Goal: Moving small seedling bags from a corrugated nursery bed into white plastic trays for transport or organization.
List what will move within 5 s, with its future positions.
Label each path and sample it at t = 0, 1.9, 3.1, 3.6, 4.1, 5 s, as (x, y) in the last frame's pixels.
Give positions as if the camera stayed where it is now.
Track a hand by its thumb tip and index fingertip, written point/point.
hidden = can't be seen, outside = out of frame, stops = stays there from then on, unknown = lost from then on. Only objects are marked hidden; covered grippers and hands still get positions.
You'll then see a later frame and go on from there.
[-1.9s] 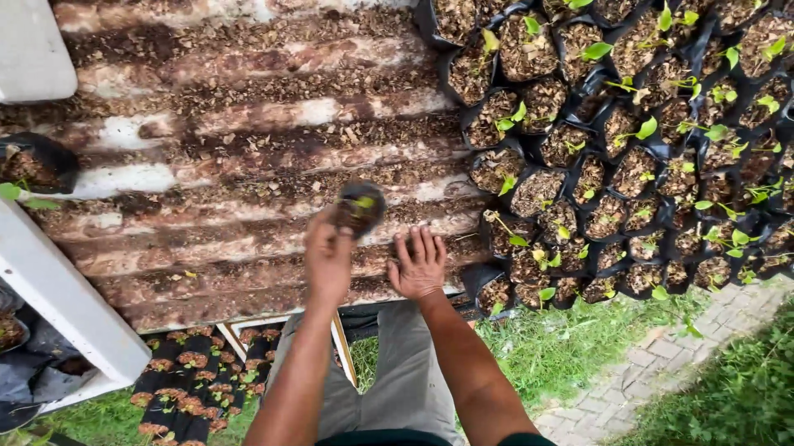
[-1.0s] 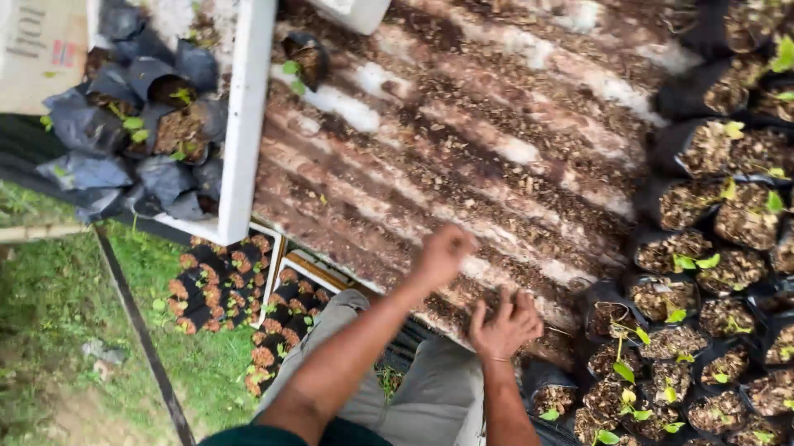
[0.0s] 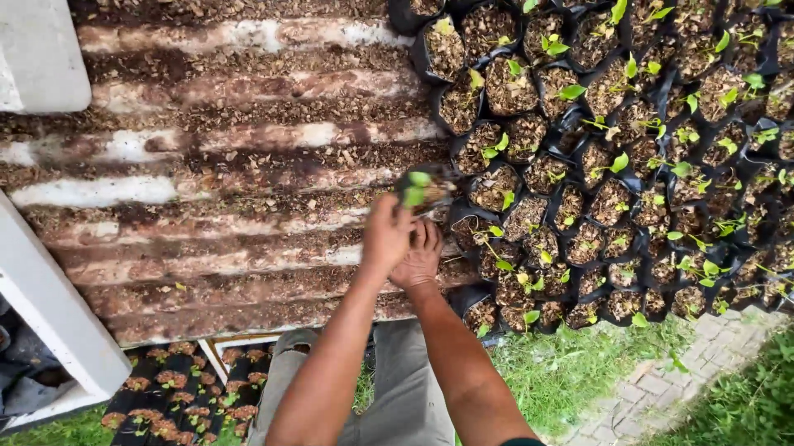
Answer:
white foam tray: (43, 334) outside outside (38, 267) (60, 287) (104, 233)
black seedling bag with two round leaves: (424, 190) (453, 191) stops
left hand: (402, 210)/(403, 206) (127, 372)/(127, 370) (139, 265)/(147, 252) (133, 376)/(138, 358) (190, 349)/(197, 348) (242, 319)/(235, 301)

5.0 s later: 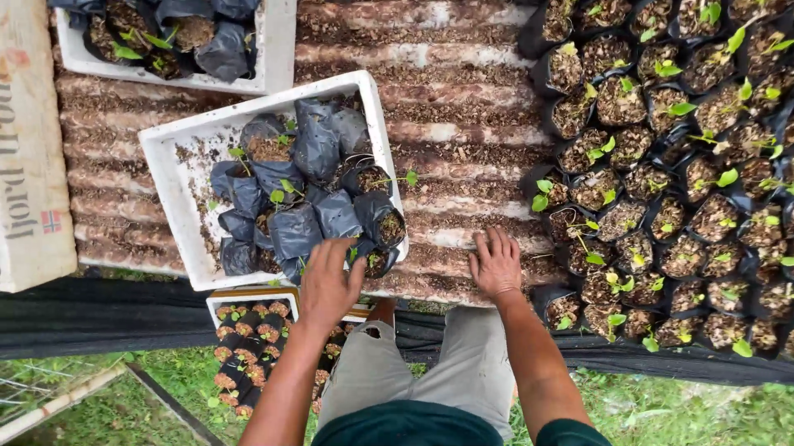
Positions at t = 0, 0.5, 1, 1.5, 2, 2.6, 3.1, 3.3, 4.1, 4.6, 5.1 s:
black bag of soil: (367, 258) (414, 205) (537, 145) stops
black seedling bag with one large leaf: (370, 182) (370, 182) (370, 182) (370, 182) (365, 193) (527, 110) (529, 111) (513, 110) (484, 110) (528, 106) (529, 111)
left hand: (362, 258)/(359, 244) (388, 211)/(384, 216) (518, 165)/(510, 170) (491, 193)/(478, 192) (351, 187)/(344, 184) (506, 120)/(504, 125) (527, 139)/(512, 141) (404, 162)/(396, 154) (490, 117)/(460, 120) (518, 119)/(493, 101) (505, 131)/(485, 114)

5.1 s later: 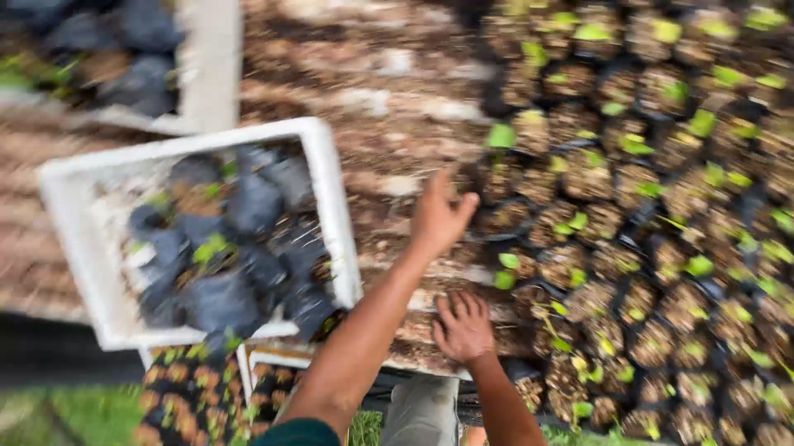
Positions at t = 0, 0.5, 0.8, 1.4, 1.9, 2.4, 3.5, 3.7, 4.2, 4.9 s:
black seedling bag with tiny sprout: (253, 204) (255, 193) (266, 218) (488, 117) (499, 115) (480, 122) stops
grey-black seedling bag with small sprout: (292, 182) (292, 182) (292, 182) (292, 182) (292, 182) (294, 177) (478, 67) (477, 73) (484, 65) (479, 72)
left hand: (474, 193)/(454, 170) (282, 223)/(232, 157) (289, 244)/(252, 192) (483, 149)/(466, 100) (506, 142)/(476, 102) (303, 173)/(269, 156) (462, 95)/(450, 54) (478, 73)/(448, 65) (494, 62)/(484, 46) (479, 13)/(484, 23)

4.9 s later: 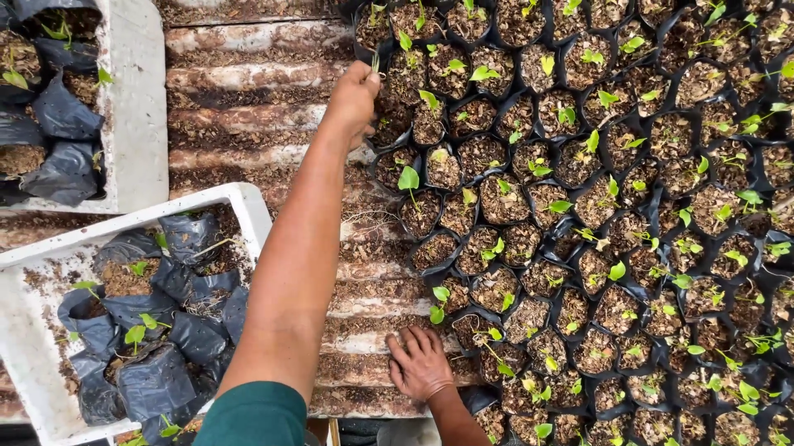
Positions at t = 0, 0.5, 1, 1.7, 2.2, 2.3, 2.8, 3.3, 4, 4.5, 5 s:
black seedling bag with green leaf: (236, 313) (236, 313) (236, 313) (236, 313) (219, 271) (253, 188) (366, 89) (369, 82) (359, 83) stops
left hand: (372, 77)/(377, 86) (344, 126)/(353, 138) (367, 144)/(368, 149) (268, 368)/(254, 356) (209, 278)/(203, 262) (242, 204)/(235, 190) (360, 91)/(333, 78) (364, 86)/(361, 90) (315, 164)/(329, 152) (359, 252)/(363, 231) outside/(365, 436)

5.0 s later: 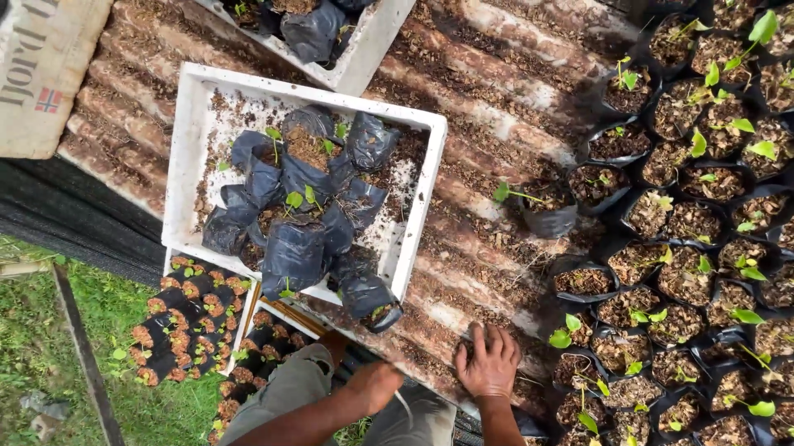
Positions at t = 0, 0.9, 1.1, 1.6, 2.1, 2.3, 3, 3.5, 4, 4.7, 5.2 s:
black seedling bag with one large leaf: (548, 211) (569, 230) (572, 229) (588, 230) (593, 234) stops
black seedling bag with small leaves: (371, 141) (371, 141) (371, 141) (371, 141) (371, 141) (371, 141) (371, 141) (374, 130) (469, 111) (607, 19) (627, 22)
left hand: (389, 391)/(400, 387) (561, 229)/(550, 218) (574, 236)/(554, 223) (568, 237)/(565, 212) (593, 204)/(582, 176) (599, 193)/(572, 162) (424, 199)/(412, 171) (389, 154)/(347, 109) (479, 139)/(459, 85) (618, 28)/(588, 2) (634, 30)/(596, 14)
right hand: (461, 347)/(478, 324) (458, 345)/(473, 323) (457, 347)/(471, 325) (458, 344)/(473, 322) (458, 347)/(473, 326) (459, 343)/(474, 321) (460, 347)/(476, 323) (457, 347)/(473, 322) (451, 347)/(464, 325) (443, 336)/(457, 322) (445, 342)/(457, 321)

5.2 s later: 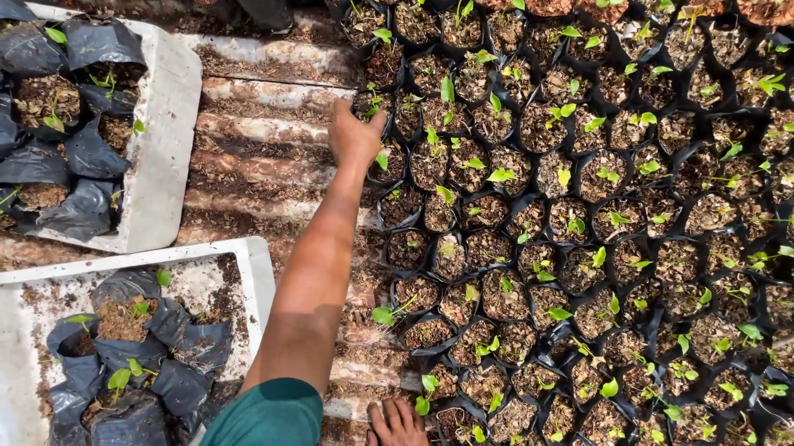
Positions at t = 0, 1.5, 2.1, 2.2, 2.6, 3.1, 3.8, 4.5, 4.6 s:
black seedling bag with long stem: (76, 351) (58, 346) (67, 317) (154, 217) (352, 59) (350, 62) (318, 66) stops
black bag of brown soil: (128, 347) (128, 347) (128, 347) (128, 347) (128, 347) (128, 347) (127, 335) (165, 220) (215, 171)
left hand: (380, 114)/(349, 108) (108, 368)/(55, 326) (112, 324)/(61, 293) (193, 238)/(149, 201) (368, 69)/(335, 48) (363, 72)/(334, 65) (132, 337)/(91, 305) (193, 236)/(111, 188) (248, 187)/(168, 130)
right hand: (365, 431)/(370, 403) (368, 357)/(388, 329) (361, 359)/(380, 334) (361, 359)/(379, 335) (367, 357)/(385, 332) (370, 360)/(387, 336) (374, 358)/(395, 333) (365, 360)/(380, 339) (365, 361)/(381, 339)

